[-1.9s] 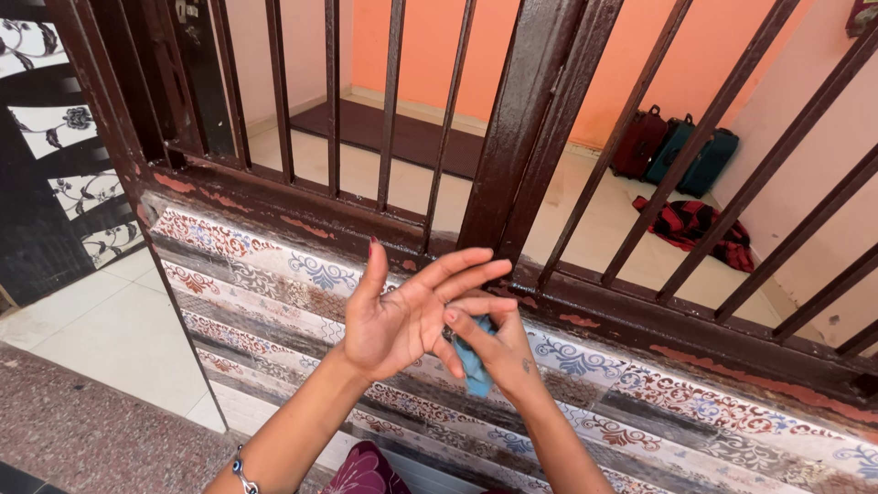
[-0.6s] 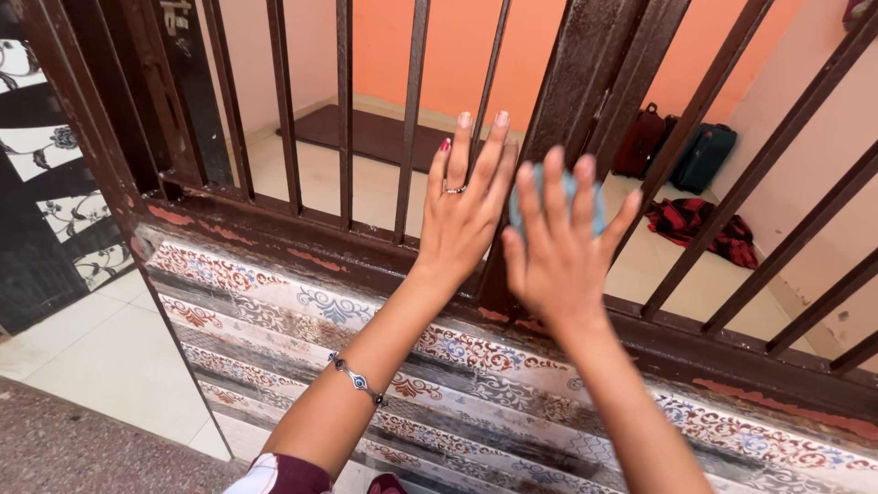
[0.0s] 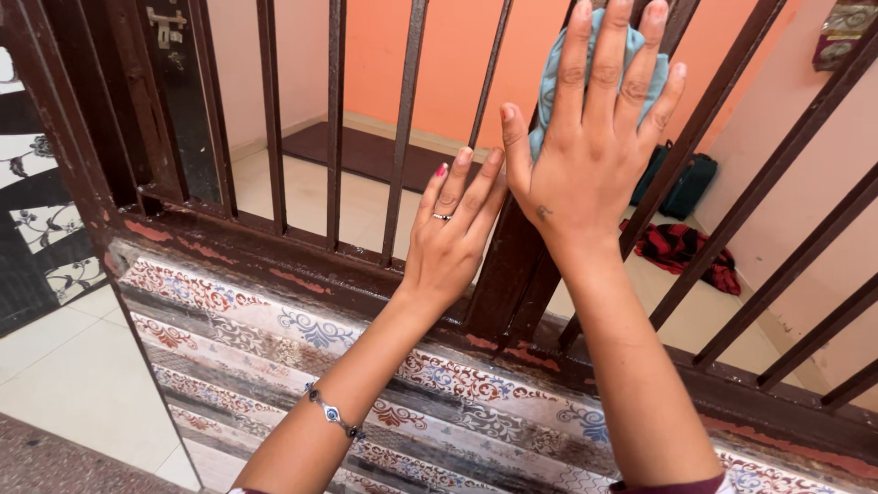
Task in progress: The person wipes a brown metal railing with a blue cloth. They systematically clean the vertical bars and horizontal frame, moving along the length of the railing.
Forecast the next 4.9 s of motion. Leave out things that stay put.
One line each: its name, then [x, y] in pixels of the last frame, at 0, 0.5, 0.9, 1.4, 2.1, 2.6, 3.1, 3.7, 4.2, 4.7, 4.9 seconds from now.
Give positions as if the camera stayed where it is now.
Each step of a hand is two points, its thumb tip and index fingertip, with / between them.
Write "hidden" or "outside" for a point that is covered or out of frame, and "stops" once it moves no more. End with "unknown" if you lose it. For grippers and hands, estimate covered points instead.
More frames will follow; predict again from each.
blue cloth: [593, 80] [652, 20] [538, 258] [607, 26] [519, 321] [745, 63] [744, 98] [618, 275] [751, 85] [684, 144] [673, 180]
left hand: [480, 207]/[502, 168] [455, 206]/[481, 152] [478, 209]/[489, 150] [455, 219]/[485, 157] [463, 215]/[492, 166] [619, 227]/[623, 203] [617, 225]/[616, 200] [618, 237]/[621, 197] [608, 219]/[608, 211] stops
right hand: [507, 96]/[587, 7] [544, 27]/outside [467, 286]/[494, 217] [542, 38]/outside [499, 342]/[482, 301] [781, 12]/[752, 47] [719, 80]/[695, 127] [646, 244]/[592, 260] [774, 25]/[716, 55] [724, 55]/[710, 84] [663, 137]/[659, 166]

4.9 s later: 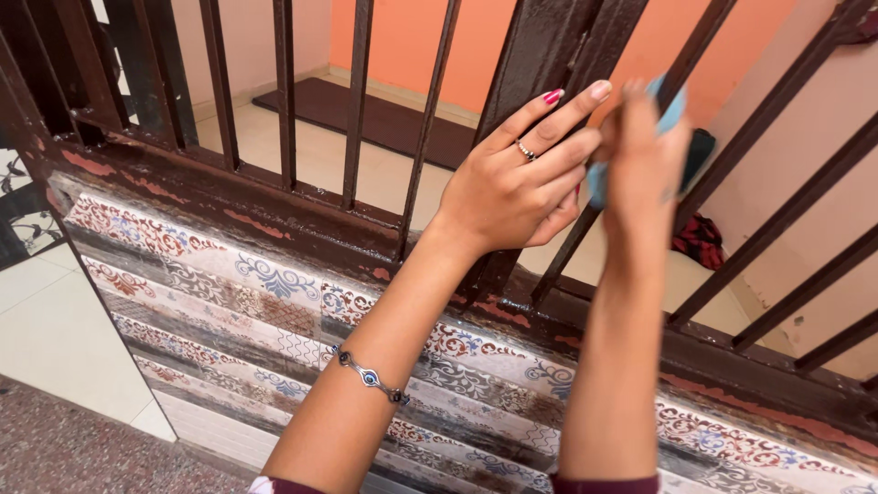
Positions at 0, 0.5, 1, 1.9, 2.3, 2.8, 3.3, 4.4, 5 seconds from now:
blue cloth: [645, 130] [620, 188] [692, 22] [578, 235] [534, 298] [515, 291] [518, 286] [639, 301] [606, 268]
left hand: [568, 177]/[571, 163] [568, 191]/[573, 169] [564, 193]/[571, 170] [564, 199]/[574, 176] [561, 202]/[565, 186] [563, 200]/[569, 186] [562, 201]/[566, 192] [550, 200]/[556, 192] [542, 205]/[558, 193]
right hand: [636, 79]/[631, 114] [731, 147]/[615, 150] outside [573, 201]/[556, 218] [544, 330]/[533, 289] [526, 291]/[525, 274] [499, 319]/[526, 279] [666, 277]/[662, 265] [616, 275]/[618, 256]

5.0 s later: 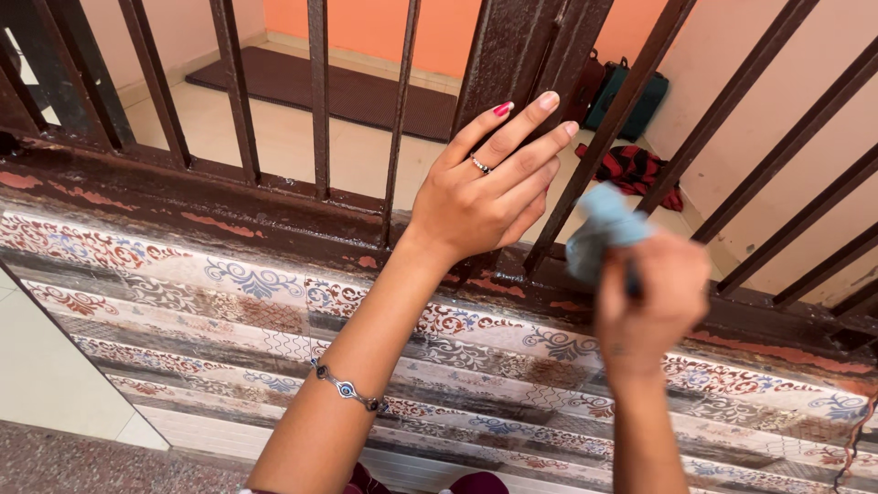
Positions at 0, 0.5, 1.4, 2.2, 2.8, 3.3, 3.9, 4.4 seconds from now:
blue cloth: [604, 236] [567, 216] outside [653, 150] [825, 81] [689, 96] [663, 217] [756, 25]
left hand: [536, 178]/[551, 163] [533, 186]/[545, 171] [616, 205]/[607, 157] [612, 185]/[602, 142] [608, 183]/[598, 143] [603, 184]/[589, 143] [608, 195]/[593, 150] [605, 181]/[600, 137]
right hand: [614, 241]/[615, 222] [563, 265]/[570, 228] outside [695, 131]/[655, 146] [830, 120]/[839, 73] [743, 62]/[694, 110] [682, 185]/[658, 165] outside

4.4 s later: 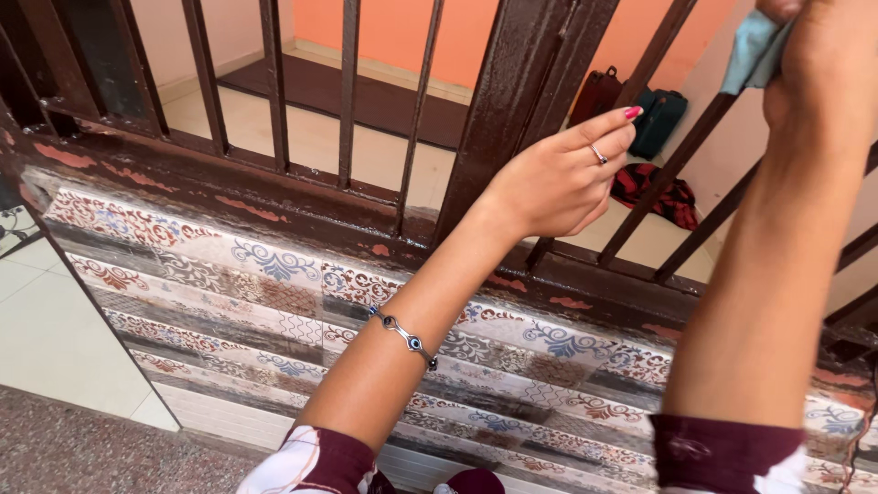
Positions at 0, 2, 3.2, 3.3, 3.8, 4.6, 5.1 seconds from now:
blue cloth: [757, 52] [723, 89] hidden hidden [746, 165] [851, 58] [827, 73]
left hand: [609, 189]/[606, 148] [616, 183]/[609, 144] [703, 190]/[682, 140] [700, 189]/[681, 141] [696, 186]/[679, 142] [701, 190]/[673, 160] [705, 187]/[684, 153]

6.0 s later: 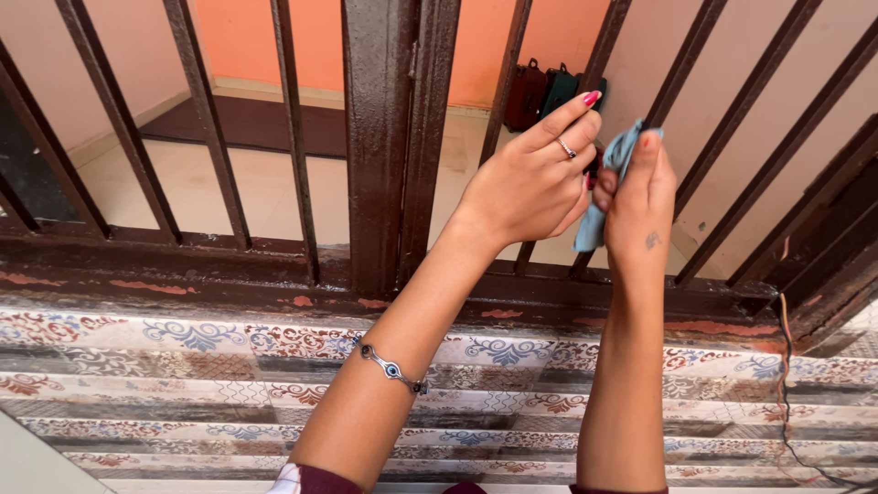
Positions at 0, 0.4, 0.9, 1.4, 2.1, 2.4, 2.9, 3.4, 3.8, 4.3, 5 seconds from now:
blue cloth: [615, 172] [581, 239] [576, 243] [670, 34] [607, 170] [586, 232] [775, 79] [696, 103] [627, 230] [714, 145] [639, 213]
left hand: [588, 186]/[567, 148] [585, 180]/[566, 145] [586, 182]/[566, 150] [583, 179]/[560, 149] [586, 177]/[570, 141] [590, 182]/[574, 152] [653, 180]/[624, 145] [636, 172]/[605, 141] [632, 169]/[613, 143] [634, 167]/[615, 134] [634, 166]/[607, 140]
right hand: [656, 135]/[618, 161] [618, 203]/[586, 223] [607, 217]/[578, 237] outside/[691, 3] [644, 124]/[613, 150] [612, 197]/[590, 211] [837, 41]/[797, 45] [737, 72]/[694, 113] [654, 203]/[627, 215] [673, 182]/[712, 116] [664, 192]/[632, 203]

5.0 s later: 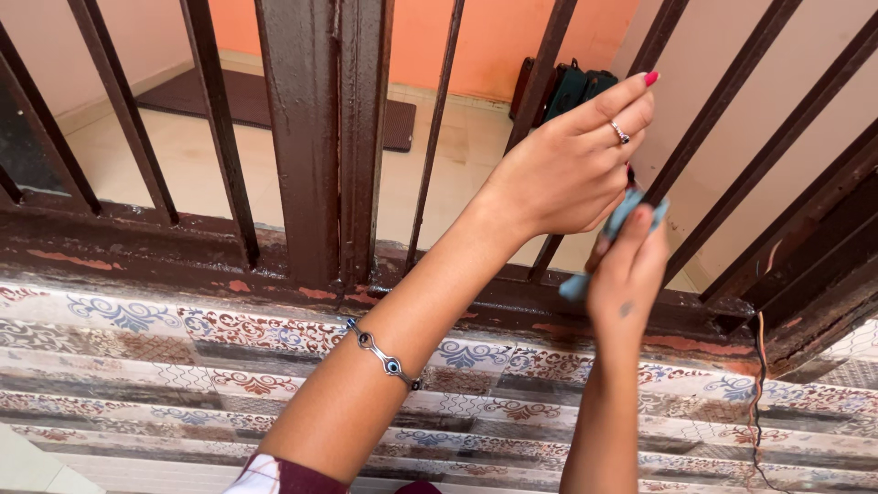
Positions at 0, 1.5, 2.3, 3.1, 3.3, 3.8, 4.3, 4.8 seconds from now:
blue cloth: [620, 226] [739, 162] [748, 173] [731, 170] [716, 193] [669, 244] [669, 255] [818, 47]
left hand: [619, 175]/[593, 143] [690, 178]/[684, 132] [688, 172]/[678, 135] [687, 172]/[694, 125] [690, 174]/[696, 129] [691, 175]/[681, 135] [693, 178]/[684, 135] [674, 177]/[669, 136]
right hand: [649, 206]/[615, 215] [751, 156]/[708, 178] [793, 148]/[760, 178] [797, 142]/[729, 190] [764, 177]/[703, 213] [711, 231]/[665, 259] [721, 230]/[667, 254] outside/[819, 77]

